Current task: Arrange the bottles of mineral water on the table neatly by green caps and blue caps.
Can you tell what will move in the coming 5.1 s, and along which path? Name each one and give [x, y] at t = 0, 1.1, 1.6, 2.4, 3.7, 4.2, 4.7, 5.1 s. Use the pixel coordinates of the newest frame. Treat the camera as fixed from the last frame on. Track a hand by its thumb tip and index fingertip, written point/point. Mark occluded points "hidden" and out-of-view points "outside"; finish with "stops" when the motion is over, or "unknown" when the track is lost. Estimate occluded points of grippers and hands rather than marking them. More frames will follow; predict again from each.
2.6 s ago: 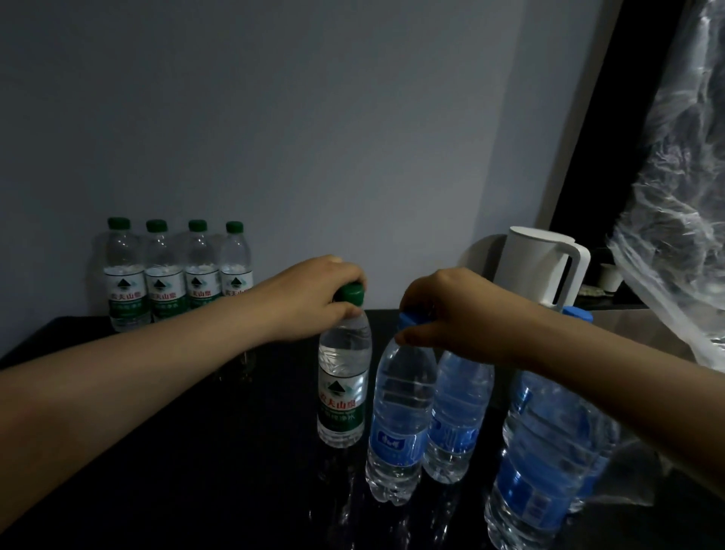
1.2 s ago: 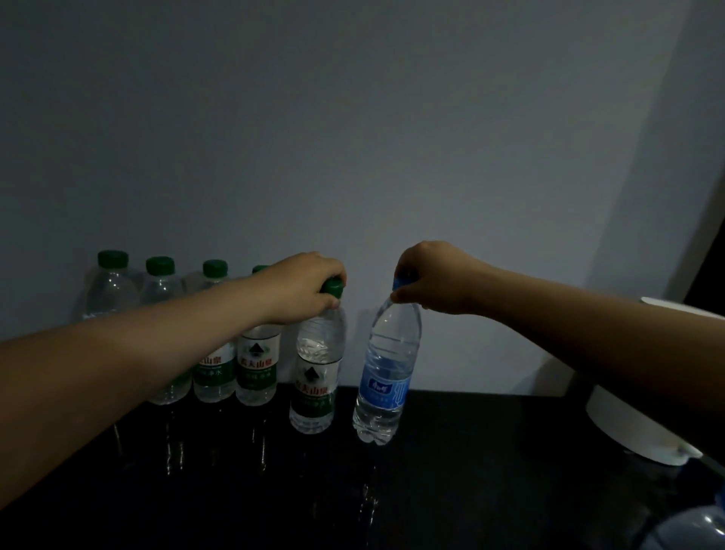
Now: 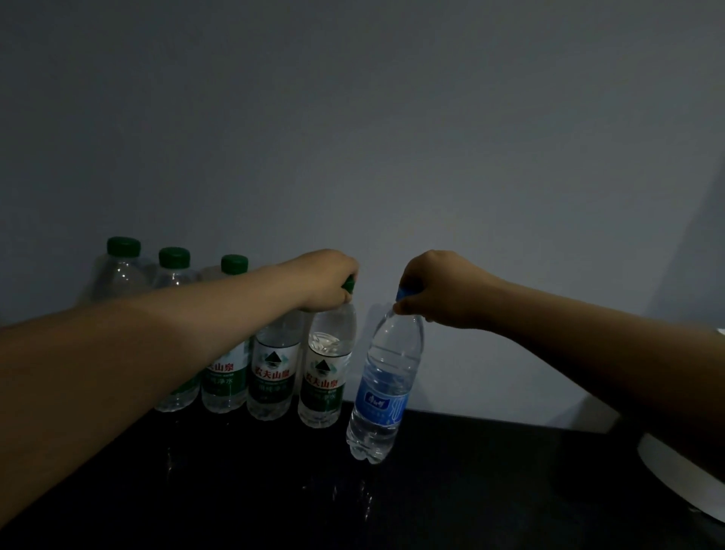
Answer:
green-capped water bottle: [328, 356] [326, 356] [326, 356] [326, 357] [338, 373] stops
blue-capped water bottle: [386, 379] [375, 358] [371, 361] [389, 371] stops
left hand: [352, 292]/[349, 282] [346, 294]/[347, 287] [346, 296]/[349, 289] [349, 296]/[350, 288] outside/[697, 467] unknown
right hand: [392, 302]/[400, 290] [379, 296]/[386, 285] [378, 296]/[383, 282] [398, 318]/[417, 298] unknown

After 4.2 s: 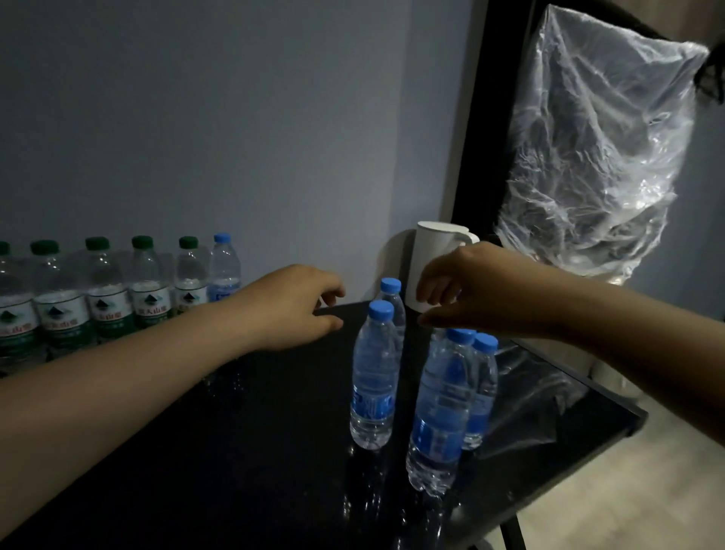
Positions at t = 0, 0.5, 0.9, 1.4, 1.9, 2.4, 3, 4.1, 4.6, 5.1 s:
blue-capped water bottle: [375, 375] [375, 375] [375, 376] [372, 381] [371, 382] [372, 381] [336, 370] [261, 286] [263, 267] [259, 275]
blue-capped water bottle: [442, 413] [442, 413] [444, 409] [444, 410] [445, 408] [445, 409] [421, 392] [306, 274] [301, 264] [304, 270]
left hand: [348, 319]/[353, 287] [386, 332]/[378, 290] [400, 318]/[377, 315] [389, 321]/[388, 314] [389, 324]/[390, 308] [391, 327]/[381, 312] [348, 305]/[352, 287] [269, 234]/[271, 226] [272, 223]/[269, 216] [266, 234]/[262, 229]
right hand: [415, 318]/[412, 301] [465, 346]/[456, 319] [456, 342]/[436, 310] [446, 339]/[437, 310] [436, 339]/[447, 323] [446, 345]/[447, 326] [415, 320]/[417, 315] [298, 221]/[309, 224] [297, 217]/[308, 220] [299, 228]/[309, 230]

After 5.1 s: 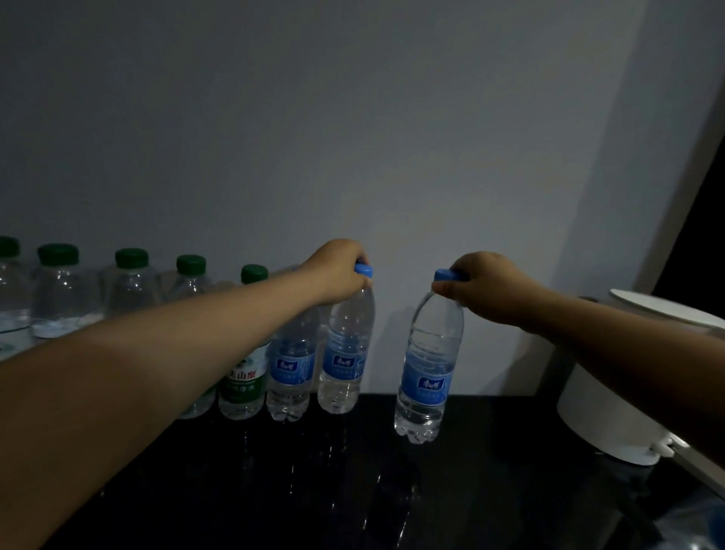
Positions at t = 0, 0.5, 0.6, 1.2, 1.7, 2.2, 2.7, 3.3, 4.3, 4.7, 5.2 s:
blue-capped water bottle: [429, 359] [421, 364] [419, 365] [393, 349] [380, 355] [380, 356] [437, 370] stops
left hand: [369, 278]/[365, 269] [363, 287]/[361, 279] [363, 287]/[361, 280] [359, 285]/[354, 278] [356, 287]/[353, 276] [355, 288]/[352, 277] [353, 288]/[351, 279] [361, 284]/[348, 264] unknown
right hand: [431, 280]/[443, 285] [424, 287]/[437, 290] [423, 289]/[436, 292] [406, 282]/[417, 287] [394, 288]/[402, 289] [399, 290]/[404, 287] [411, 309]/[426, 305] [486, 377]/[479, 358] unknown

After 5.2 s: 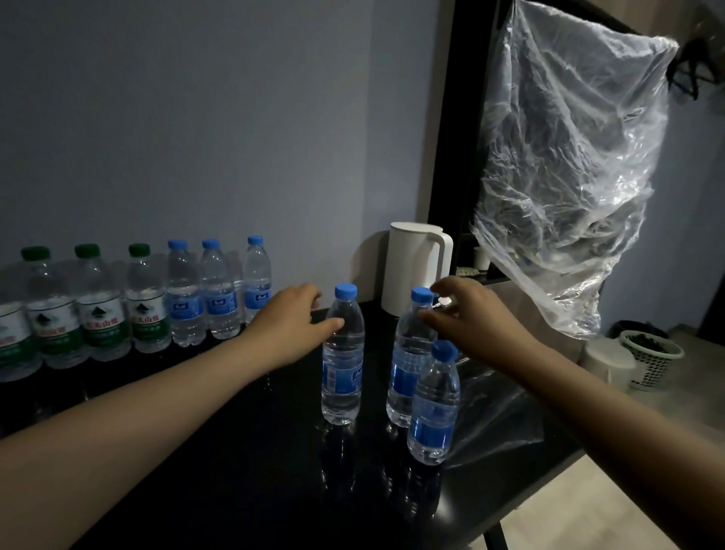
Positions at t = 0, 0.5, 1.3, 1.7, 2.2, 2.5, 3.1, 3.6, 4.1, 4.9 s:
blue-capped water bottle: [342, 356] [343, 356] [330, 358] [326, 356] [316, 305] [314, 285] [295, 272] [289, 276] stops
blue-capped water bottle: [411, 357] [409, 354] [397, 358] [394, 360] [359, 315] [350, 294] [333, 281] [321, 279] [313, 273] [309, 271]
left hand: [345, 317]/[325, 289] [368, 297]/[346, 293] [344, 303]/[350, 284] [339, 301]/[343, 283] [322, 258]/[328, 245] [325, 248]/[328, 236] [300, 239]/[303, 231] [292, 243]/[294, 238] stops
right hand: [416, 312]/[426, 286] [401, 298]/[404, 284] [386, 302]/[396, 288] [389, 302]/[397, 291] [358, 271]/[367, 263] [349, 257]/[358, 252] [332, 252]/[340, 247] [321, 248]/[330, 245] [315, 240]/[324, 239] [311, 241]/[319, 238]

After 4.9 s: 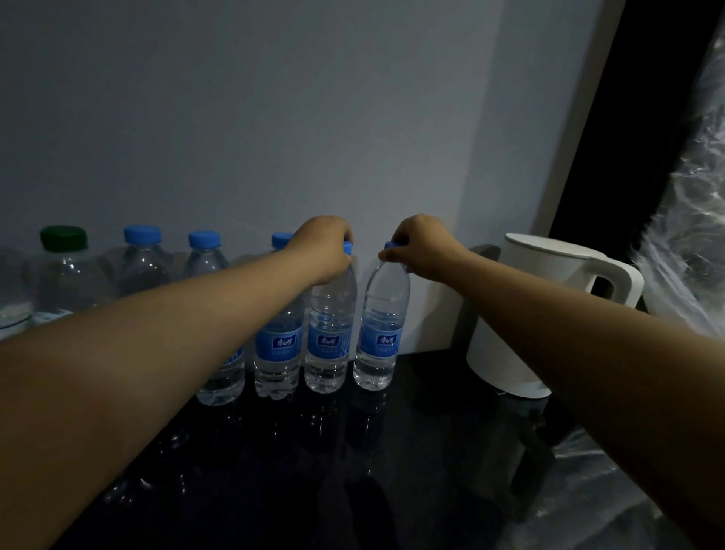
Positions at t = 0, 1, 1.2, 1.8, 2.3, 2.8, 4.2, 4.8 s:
blue-capped water bottle: [331, 320] [330, 320] [330, 320] [322, 360] stops
small blue-capped water bottle: outside outside outside outside outside outside outside [466, 398]
left hand: [344, 251]/[349, 240] [344, 254]/[348, 239] [341, 255]/[345, 242] [361, 275]/[360, 237] unknown
right hand: [379, 252]/[392, 248] [386, 280]/[405, 268] [394, 294]/[411, 288] [453, 351]/[456, 335] unknown

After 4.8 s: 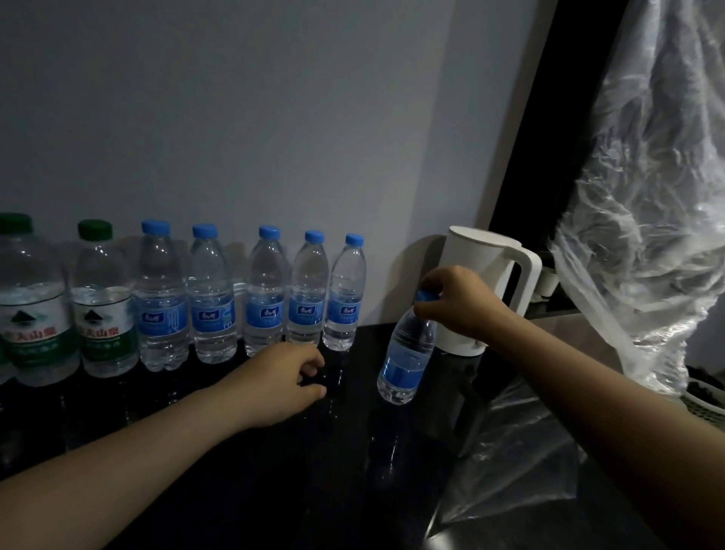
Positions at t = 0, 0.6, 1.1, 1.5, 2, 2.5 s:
small blue-capped water bottle: [408, 349] [390, 322] [382, 315] [382, 311] [374, 306] [375, 305]
left hand: [329, 388]/[330, 359] [326, 365]/[326, 342] [323, 366]/[322, 345] [318, 362]/[318, 342] [312, 365]/[312, 344] [313, 367]/[312, 347]
right hand: [413, 305]/[416, 287] [391, 280]/[387, 271] [382, 278]/[389, 263] [382, 272]/[390, 261] [377, 270]/[383, 255] [378, 270]/[384, 254]

